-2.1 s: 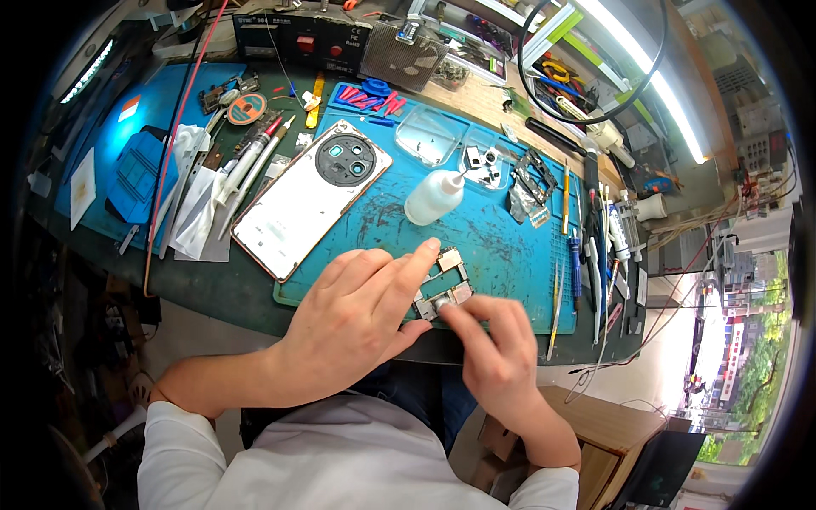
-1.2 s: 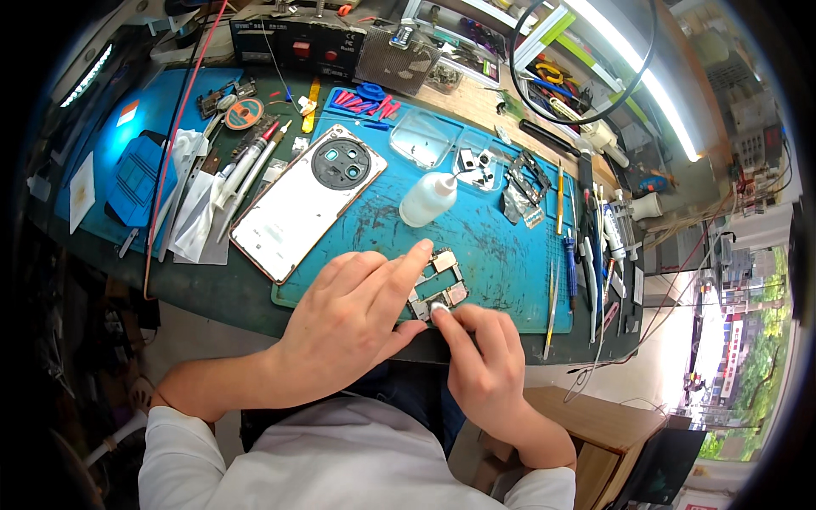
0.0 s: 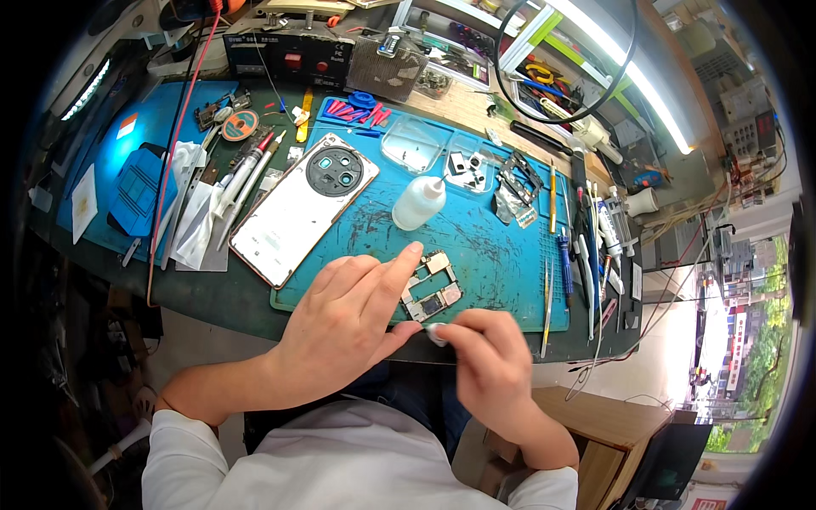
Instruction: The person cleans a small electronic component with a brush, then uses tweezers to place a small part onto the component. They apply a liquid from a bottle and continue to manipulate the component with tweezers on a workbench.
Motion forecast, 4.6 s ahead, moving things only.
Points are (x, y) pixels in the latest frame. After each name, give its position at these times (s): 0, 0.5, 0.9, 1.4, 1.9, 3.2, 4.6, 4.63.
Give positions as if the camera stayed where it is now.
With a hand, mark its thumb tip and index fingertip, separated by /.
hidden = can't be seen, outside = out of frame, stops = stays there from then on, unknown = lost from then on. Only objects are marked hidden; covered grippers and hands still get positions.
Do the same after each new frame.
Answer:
crumpled white cleaning wipe: (436, 333) (489, 333) (490, 327) (484, 326) (483, 325) (428, 311) (566, 284) (568, 284)
translucent needle-tip squeeze bottle: (418, 203) (418, 203) (451, 270) (454, 294) (431, 261) (404, 216) stops
metal tweezers: hidden hidden hidden hidden hidden hidden (570, 318) (542, 331)
left hand: (405, 329)/(419, 247) (400, 252)/(404, 169) (413, 275)/(453, 241) (409, 293)/(450, 274) (397, 267)/(434, 226) (392, 321)/(409, 242) (410, 327)/(419, 247) (406, 326)/(417, 247)
right hand: (461, 342)/(451, 320) (497, 333)/(477, 317) (500, 329)/(472, 307) (496, 329)/(467, 305) (487, 328)/(466, 307) (443, 336)/(434, 315) (551, 292)/(556, 268) (521, 324)/(521, 306)

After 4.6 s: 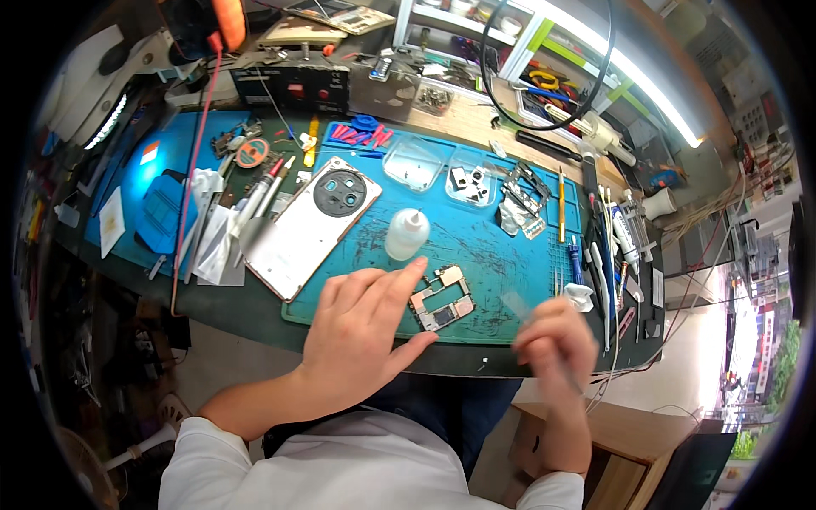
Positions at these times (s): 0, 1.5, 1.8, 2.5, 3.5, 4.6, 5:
small phone circuit board: (440, 298) hidden (441, 301) (446, 302) (455, 311) (450, 312) (447, 305)
metal tweezers: (548, 347) (496, 361) (497, 360) (505, 356) (507, 353) (495, 377) (491, 380)
right hand: (528, 339)/(527, 321) (471, 361)/(480, 333) (472, 359)/(479, 330) (481, 362)/(488, 332) (482, 356)/(485, 331) (476, 374)/(483, 354) (470, 372)/(476, 351)

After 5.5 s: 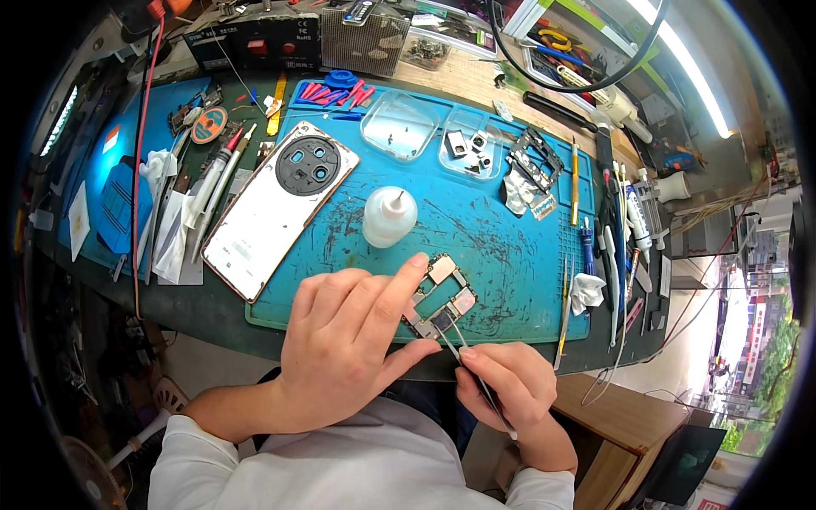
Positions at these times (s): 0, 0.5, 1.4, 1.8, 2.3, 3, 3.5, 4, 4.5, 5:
small phone circuit board: (437, 298) (435, 297) (438, 294) (438, 294) (451, 293) (355, 338) (320, 343) (364, 381) (478, 308) (507, 308)
crumpled white cleaning wipe: (588, 292) (588, 292) (515, 376) (514, 383) (568, 341) (629, 281) stops
translucent needle-tip squeeze bottle: (389, 217) (389, 217) (389, 217) (389, 217) (389, 217) (495, 89) hidden hidden hidden hidden
metal tweezers: (479, 380) (546, 388) (572, 428) (597, 420) (623, 279) hidden hidden hidden hidden hidden
left hand: (421, 348)/(419, 260) (397, 336)/(411, 259) (503, 390)/(530, 377) (495, 400)/(510, 394) (448, 327)/(446, 267) (352, 361)/(336, 307) (328, 360)/(302, 303) (338, 388)/(343, 380) (135, 241)/(98, 186) (142, 234)/(109, 177)
right hand: (465, 365)/(467, 352) (521, 356)/(537, 342) (553, 413)/(549, 402) (592, 421)/(581, 401) (634, 284)/(644, 257) (479, 91)/(503, 59) (508, 129)/(517, 99) (391, 337)/(379, 329) (510, 313)/(506, 298) (520, 323)/(529, 307)

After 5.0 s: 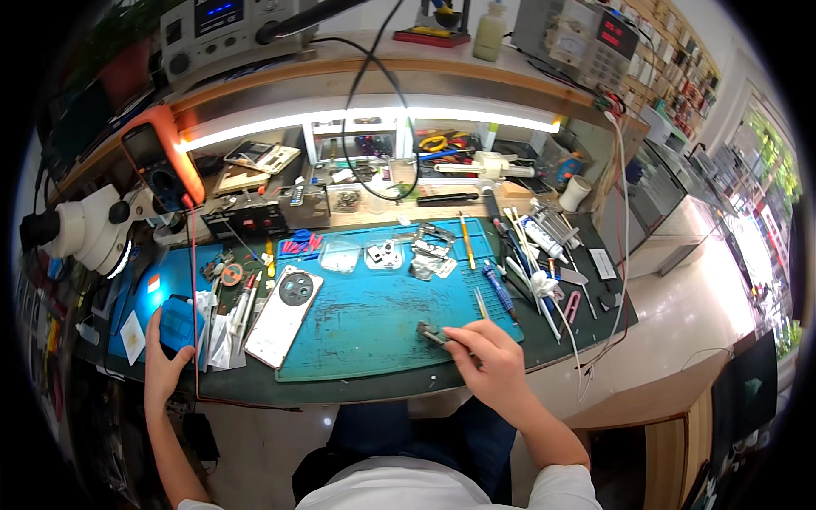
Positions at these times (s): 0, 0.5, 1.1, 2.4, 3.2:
small phone circuit board: (433, 335) (489, 334) (593, 372) (413, 344) (406, 343)
metal circuit board clamp with knob: (555, 227) (555, 227) (546, 224) (397, 345) (408, 344)
left hand: (190, 350)/(157, 309) (334, 319)/(335, 278) (520, 223)/(544, 210) (405, 382)/(402, 306) (396, 374)/(397, 305)
right hand: (453, 345)/(450, 330) (509, 338)/(507, 324) (602, 380)/(605, 369) (436, 350)/(431, 335) (448, 346)/(448, 325)

